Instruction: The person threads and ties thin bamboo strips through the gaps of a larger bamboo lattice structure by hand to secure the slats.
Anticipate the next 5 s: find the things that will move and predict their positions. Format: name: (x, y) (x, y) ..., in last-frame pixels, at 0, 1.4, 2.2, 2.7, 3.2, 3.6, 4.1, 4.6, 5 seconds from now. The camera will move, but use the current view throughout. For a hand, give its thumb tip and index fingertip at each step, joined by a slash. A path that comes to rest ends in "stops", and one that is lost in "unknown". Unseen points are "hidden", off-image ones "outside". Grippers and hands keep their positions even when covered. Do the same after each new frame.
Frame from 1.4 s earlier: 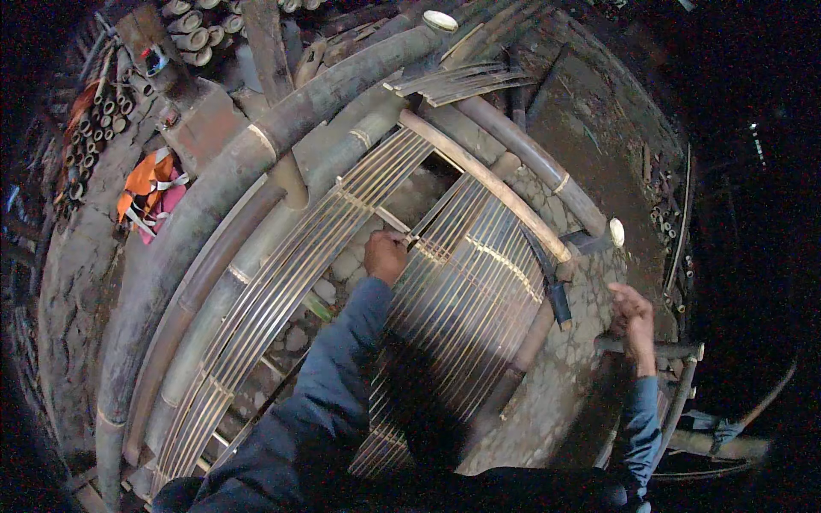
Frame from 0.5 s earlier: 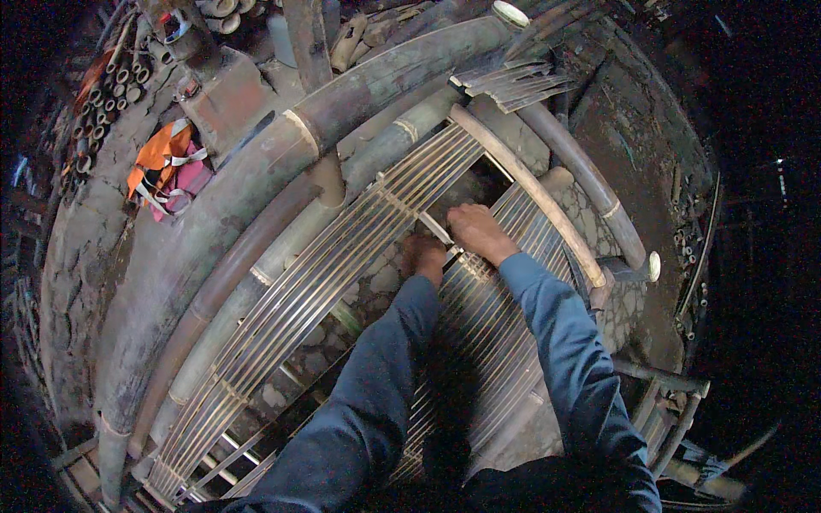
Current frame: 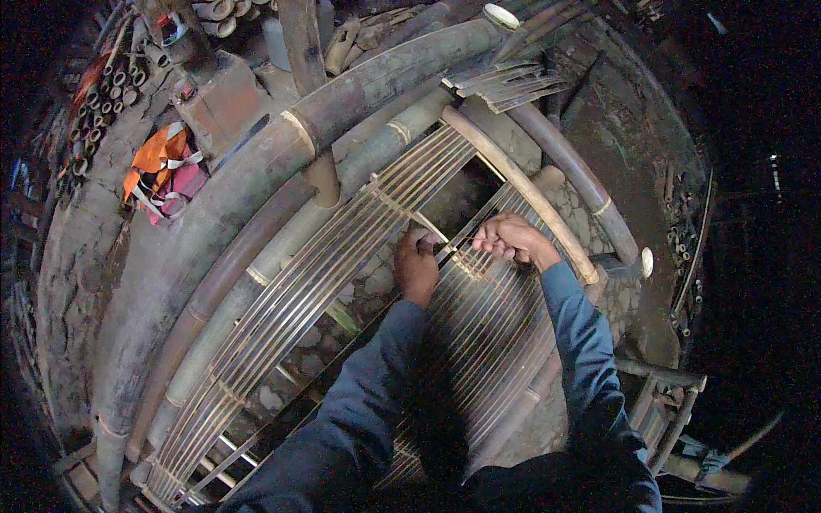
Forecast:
long loose bamboo slat: (481, 214) (481, 214) (321, 378) (308, 375) (280, 407) stops
thin reddish binding strip: (455, 244) (470, 254) (470, 254) (470, 254) (470, 254) (470, 254) (470, 254) hidden hidden
thin reddish binding strip: hidden hidden (359, 418) (359, 418) (417, 473) outside (357, 431) (337, 380) (326, 383)
left hand: (426, 238)/(427, 235) (222, 425)/(232, 400) (281, 410)/(282, 396) (286, 371)/(288, 368) (192, 417)/(188, 411) (310, 419)/(309, 405) (320, 387)/(319, 372) (335, 383)/(346, 383) (338, 381)/(345, 380)
right hand: (484, 240)/(476, 242) (525, 300)/(526, 289) (533, 486)/(532, 479) (451, 457)/(470, 440) (464, 479)/(466, 478) (569, 500)/(558, 501) (480, 479)/(473, 461) (342, 378)/(346, 376) (333, 379)/(336, 375)

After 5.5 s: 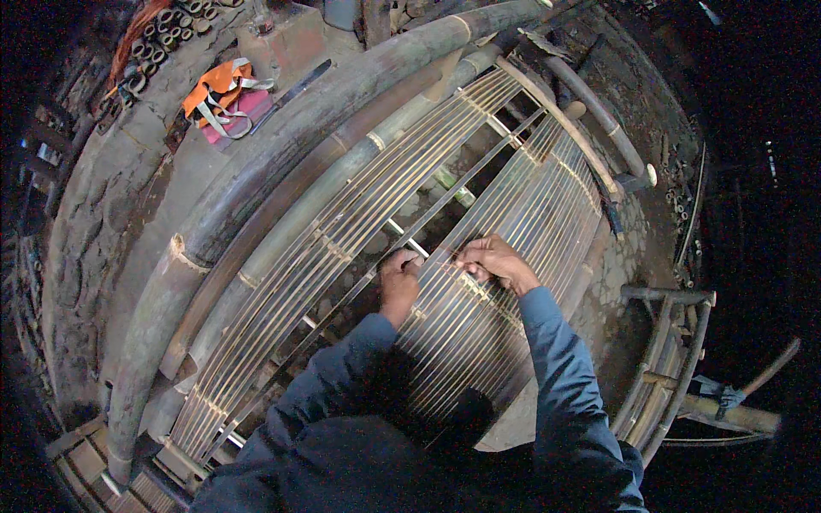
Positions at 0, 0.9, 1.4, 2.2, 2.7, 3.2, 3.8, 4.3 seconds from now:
thin reddish binding strip: (440, 263) (436, 253) (394, 265) (534, 303) (453, 257) (407, 262) (432, 257) (529, 271)
left hand: (412, 264)/(414, 261) (364, 196)/(371, 196) (263, 209)/(268, 208) (408, 294)/(413, 285) (441, 350)/(446, 342) (412, 351)/(419, 343) (414, 342)/(422, 334) (405, 334)/(412, 325)
right hand: (461, 257)/(460, 262) (588, 215)/(583, 206) (445, 236)/(452, 228) (732, 330)/(730, 325) (560, 260)/(560, 251) (421, 254)/(433, 242) (433, 253)/(435, 260) (698, 294)/(693, 296)

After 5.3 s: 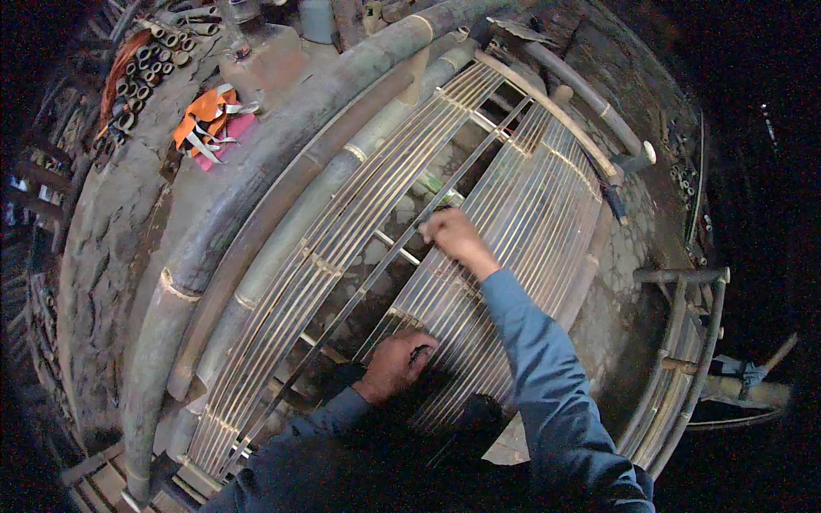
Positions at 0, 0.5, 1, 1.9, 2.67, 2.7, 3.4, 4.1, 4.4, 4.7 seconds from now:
thin reddish binding strip: (421, 244) (635, 327) (444, 276) (500, 260) (402, 256) (402, 257) (408, 277) (496, 256) (574, 280) (557, 254)
left hand: (427, 353)/(433, 343) (427, 341)/(435, 331) (409, 281)/(415, 269) (395, 271)/(387, 255) (400, 264)/(400, 256) (400, 264)/(399, 257) (394, 279)/(399, 274) (369, 254)/(375, 245) (406, 283)/(395, 277) (398, 278)/(388, 279)
right hand: (426, 235)/(427, 240) (748, 344)/(748, 335) (527, 287)/(529, 263) (653, 222)/(647, 227) (410, 243)/(413, 244) (407, 245)/(410, 247) (407, 286)/(397, 275) (654, 229)/(658, 258) (656, 284)/(664, 290) (717, 246)/(712, 244)

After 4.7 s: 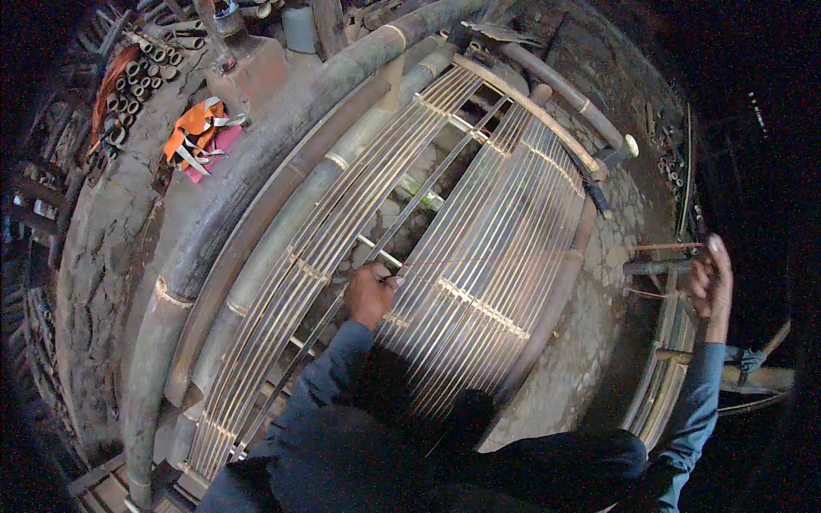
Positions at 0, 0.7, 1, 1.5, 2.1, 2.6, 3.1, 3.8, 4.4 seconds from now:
long loose bamboo slat: (368, 260) (379, 257) (378, 257) (384, 274) (393, 272) (391, 263) (398, 262) (320, 354) (320, 354)
thin reddish binding strip: (552, 254) (548, 345) (508, 285) (399, 250) (412, 248) (413, 253) (581, 281) (410, 256) (410, 256)
left hand: (396, 278)/(387, 279) (388, 275)/(383, 266) (376, 262)/(375, 258) (378, 267)/(373, 257) (384, 261)/(388, 260) (394, 263)/(394, 261) (394, 274)/(385, 262) (364, 371)/(367, 361) (288, 491)/(257, 486)
right hand: (714, 245)/(709, 243) (687, 387)/(683, 390) (637, 307)/(634, 298) (403, 226)/(405, 224) (418, 234)/(416, 235) (428, 247)/(429, 247) (711, 292)/(704, 293) (503, 289)/(498, 277) (525, 327)/(529, 326)

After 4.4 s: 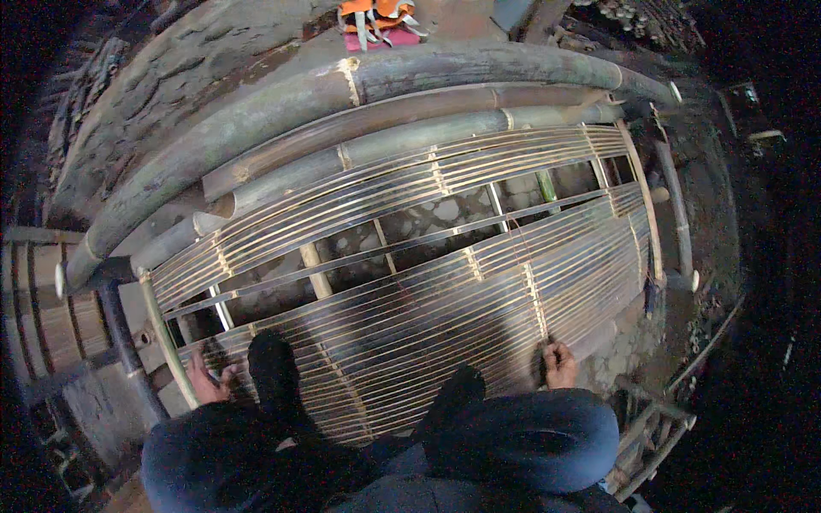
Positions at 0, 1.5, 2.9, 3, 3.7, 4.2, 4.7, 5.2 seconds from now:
thin reddish binding strip: (408, 301) (523, 375) (415, 276) (412, 275) (409, 287) (548, 329) (522, 372) (413, 301)
left hand: (227, 369)/(199, 345) (429, 323)/(433, 302) (399, 273)/(403, 257) (399, 275)/(408, 267) (385, 282)/(387, 280) (412, 290)/(414, 264) (445, 320)/(439, 314) (384, 257)/(381, 257)
right hand: (546, 350)/(548, 352) (624, 423)/(615, 423) (414, 263)/(416, 263) (412, 262)/(413, 261) (399, 292)/(402, 293) (695, 393)/(694, 383) (671, 417)/(665, 417) (494, 289)/(494, 274)

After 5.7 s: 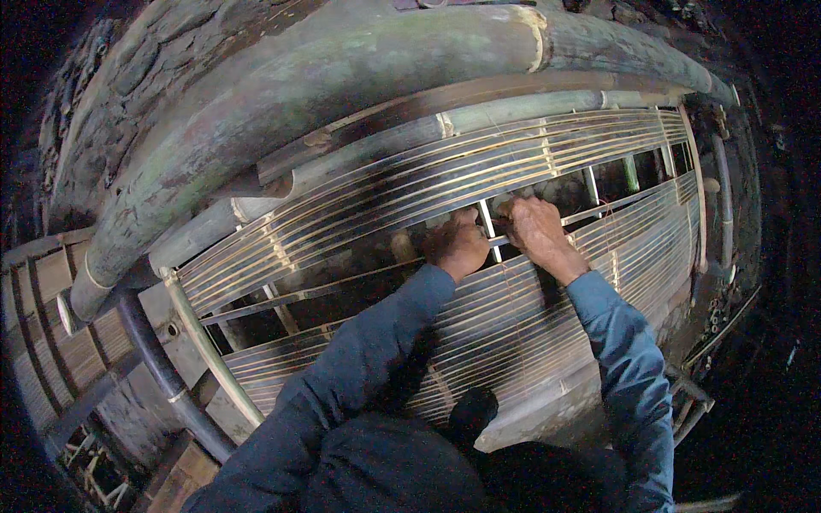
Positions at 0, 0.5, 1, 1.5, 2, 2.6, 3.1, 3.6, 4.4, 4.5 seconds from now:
long loose bamboo slat: (491, 242) (486, 245) (488, 241) (505, 230) (406, 238) stops
thin reddish binding strip: (503, 259) (504, 229) (538, 240) (555, 300) (502, 269) (502, 269) hidden hidden hidden hidden
thin reddish binding strip: hidden hidden hidden hidden (284, 402) (299, 358) (309, 401) (339, 405) (314, 329) (318, 326)
left hand: (477, 229)/(472, 218) (476, 230)/(478, 230) (486, 243)/(478, 244) (490, 262)/(500, 244) (444, 365)/(445, 345) (309, 370)/(301, 369) (350, 419)/(349, 405) (357, 371)/(346, 370) (309, 299)/(311, 293) (313, 294)/(315, 284)
right hand: (516, 227)/(511, 217) (524, 231)/(513, 220) (609, 252)/(605, 247) (664, 398)/(665, 397) (517, 297)/(512, 283) (543, 371)/(528, 357) (351, 383)/(349, 382) (415, 419)/(401, 411) (334, 303)/(334, 295) (332, 295)/(335, 290)

